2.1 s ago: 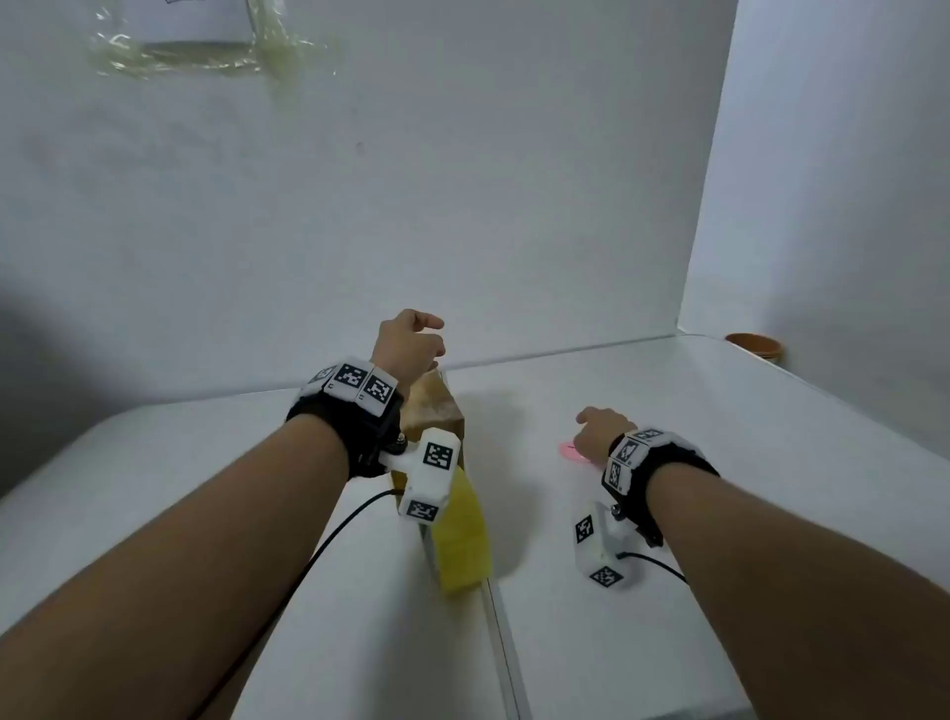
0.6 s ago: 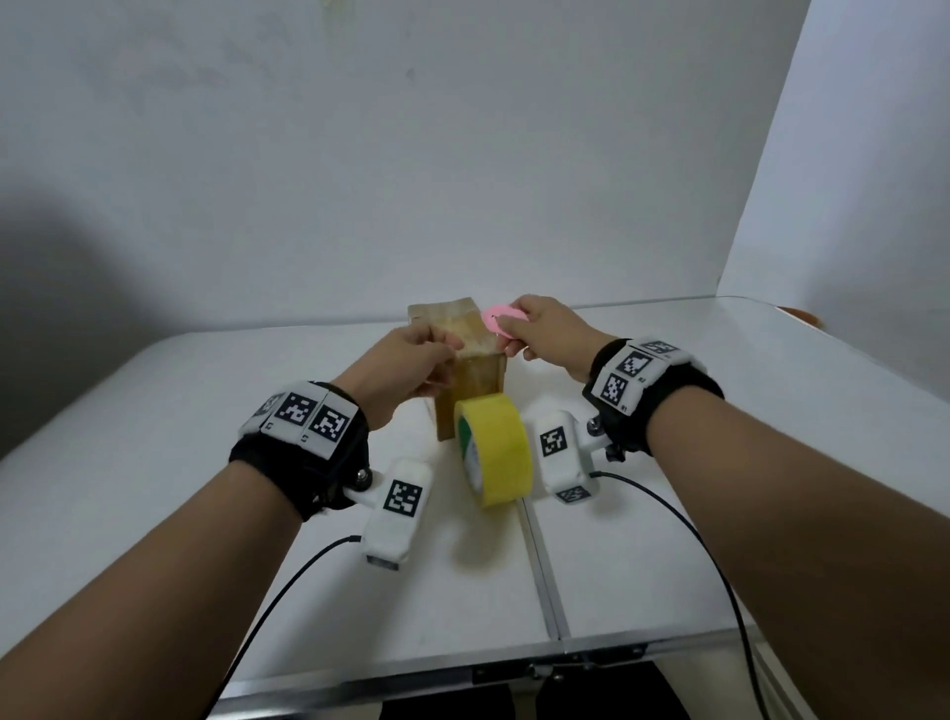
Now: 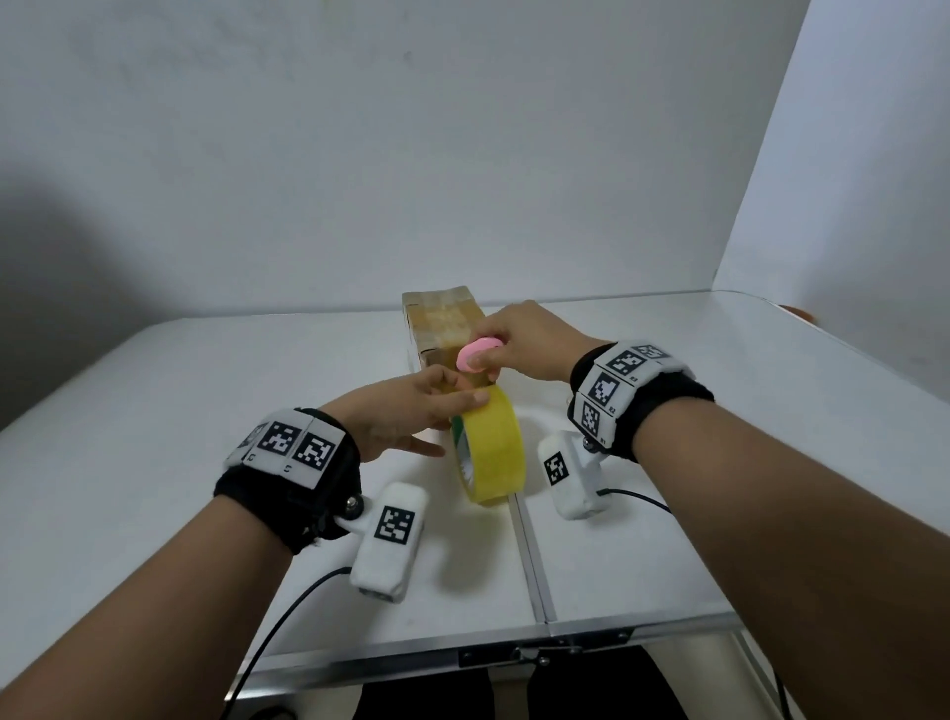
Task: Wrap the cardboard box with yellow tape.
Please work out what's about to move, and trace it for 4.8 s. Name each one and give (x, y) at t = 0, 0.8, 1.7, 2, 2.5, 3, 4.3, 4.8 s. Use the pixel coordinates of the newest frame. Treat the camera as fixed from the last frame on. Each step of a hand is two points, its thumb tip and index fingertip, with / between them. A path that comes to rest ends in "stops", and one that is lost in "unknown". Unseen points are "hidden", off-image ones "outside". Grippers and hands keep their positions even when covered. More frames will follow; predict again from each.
pink oval cutter: (479, 355) (487, 366) (470, 371) (474, 369) (470, 359) (478, 363) (471, 339) (510, 336)
yellow tape roll: (488, 445) (489, 452) (485, 446) (483, 446) (467, 439) (467, 449) (388, 417) (389, 412)
brown cardboard box: (444, 330) (444, 330) (444, 330) (430, 332) (438, 330) (438, 333) (447, 363) (451, 362)
left hand: (490, 397)/(479, 399) (487, 417)/(481, 407) (479, 404)/(481, 404) (478, 403)/(483, 404) (459, 390)/(476, 394) (457, 427)/(475, 403) (408, 355)/(427, 327) (404, 355)/(440, 334)
right hand: (471, 360)/(471, 361) (480, 374)/(476, 375) (464, 375)/(470, 379) (478, 376)/(484, 379) (474, 367)/(485, 368) (487, 375)/(489, 374) (470, 323)/(484, 341) (502, 313)/(523, 334)

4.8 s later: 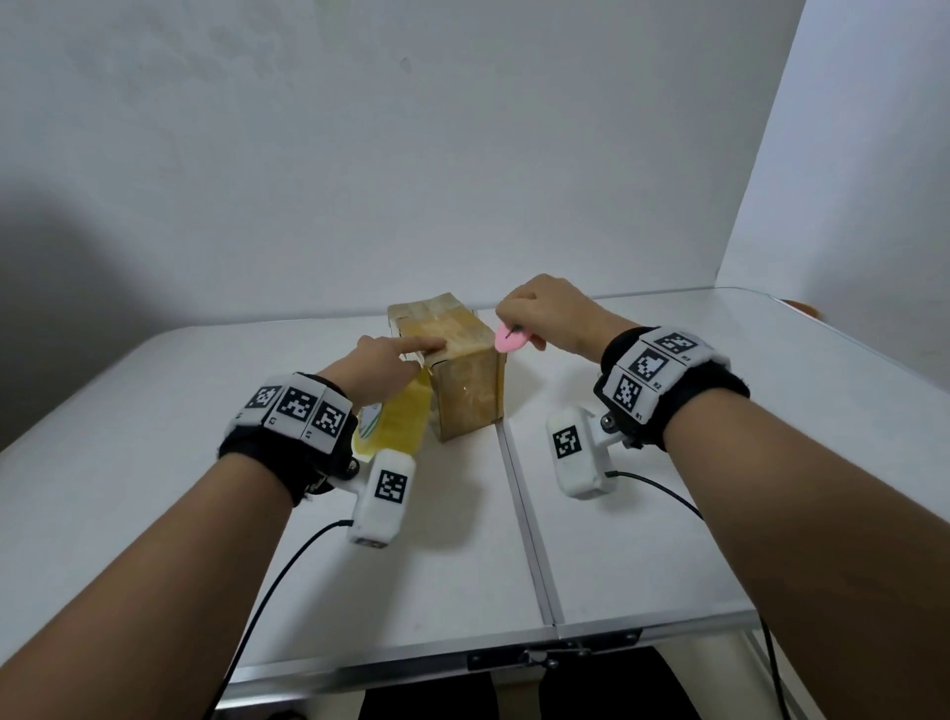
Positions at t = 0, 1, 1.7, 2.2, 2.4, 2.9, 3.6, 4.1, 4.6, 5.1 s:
pink oval cutter: (512, 338) (445, 329) (452, 333) stops
yellow tape roll: (393, 416) (390, 409) (389, 411) (375, 414) (377, 415) (377, 414) (378, 417) (368, 401) (417, 442) (564, 421)
brown cardboard box: (454, 365) (450, 367) (452, 364) (450, 367) (450, 368) (448, 366) (450, 366) (445, 363) (448, 344) (448, 344)
left hand: (407, 359)/(443, 337) (405, 356)/(443, 338) (438, 372)/(444, 339) (446, 356)/(443, 340) (446, 357)/(443, 339) (443, 356)/(442, 338) (443, 358)/(443, 340) (401, 323)/(394, 311) (438, 381)/(464, 339) (570, 363)/(567, 326)
right hand: (504, 315)/(525, 336) (457, 323)/(449, 317) (463, 368)/(463, 331) (465, 371)/(474, 340) (475, 399)/(476, 346) (446, 389)/(473, 337) (482, 397)/(477, 344) (442, 364)/(470, 313) (511, 309)/(532, 307) (581, 331)/(568, 368)

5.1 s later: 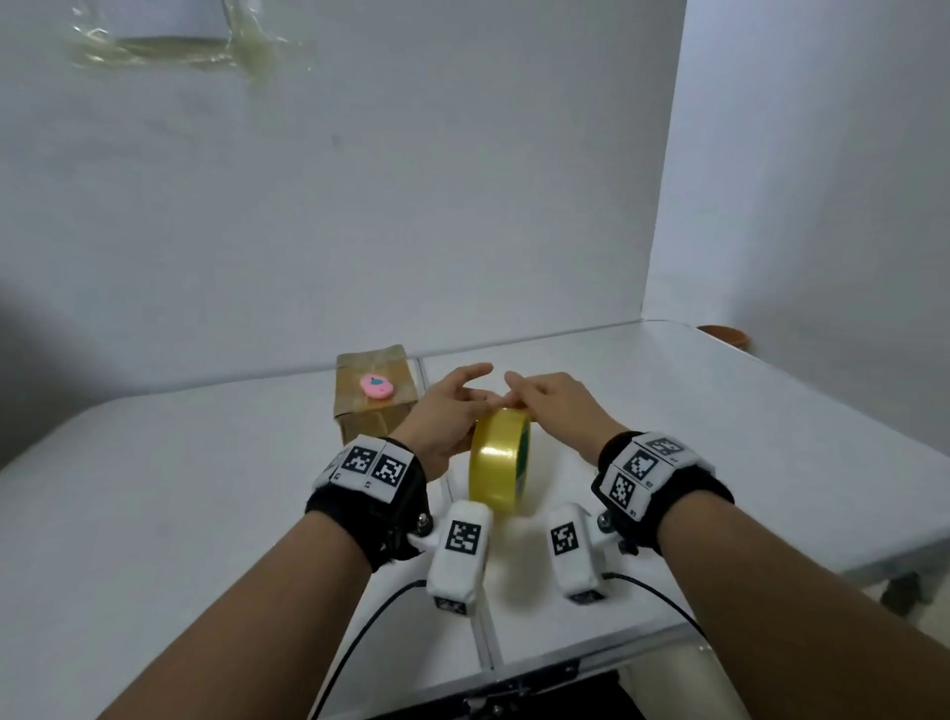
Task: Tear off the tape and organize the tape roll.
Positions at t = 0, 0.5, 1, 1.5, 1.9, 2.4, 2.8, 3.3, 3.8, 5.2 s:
yellow tape roll: (499, 460) (514, 454) (514, 460) (519, 458) (516, 457) (517, 455) (517, 455) (518, 454) (516, 455) (544, 405)
left hand: (498, 404)/(494, 370) (510, 400)/(504, 369) (509, 408)/(498, 382) (510, 405)/(507, 396) (506, 411)/(502, 392) (500, 395)/(495, 391) (509, 398)/(515, 390) (507, 391)/(510, 395) (504, 391)/(505, 401) (458, 357)/(476, 344)
right hand: (507, 373)/(500, 409) (510, 395)/(518, 405) (518, 393)/(519, 402) (517, 385)/(517, 392) (523, 390)/(519, 391) (524, 395)/(530, 374) (527, 400)/(518, 391) (526, 402)/(516, 397) (518, 396)/(518, 388) (554, 401)/(551, 407)

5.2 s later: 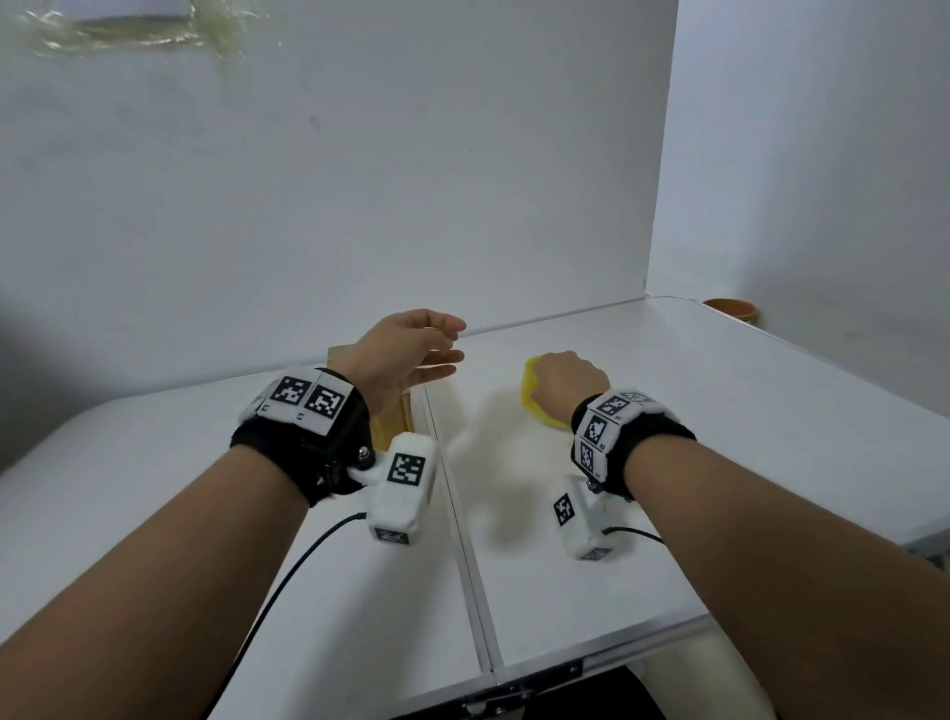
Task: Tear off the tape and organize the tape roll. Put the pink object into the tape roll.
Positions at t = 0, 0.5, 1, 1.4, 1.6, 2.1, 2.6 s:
pink oval cutter: (366, 379) (366, 379) (353, 372) (378, 352) (391, 341) (561, 356) (545, 382)
left hand: (445, 347)/(464, 332) (344, 319)/(354, 297) (290, 365)/(301, 342) (284, 362)/(298, 338) (289, 338)/(310, 313) (476, 345)/(489, 327) (502, 372)/(516, 357)
right hand: (550, 387)/(547, 394) (459, 372)/(493, 364) (342, 380)/(358, 368) (366, 366)/(384, 378) (407, 325)/(418, 347) (571, 353)/(571, 353) (555, 372)/(558, 365)

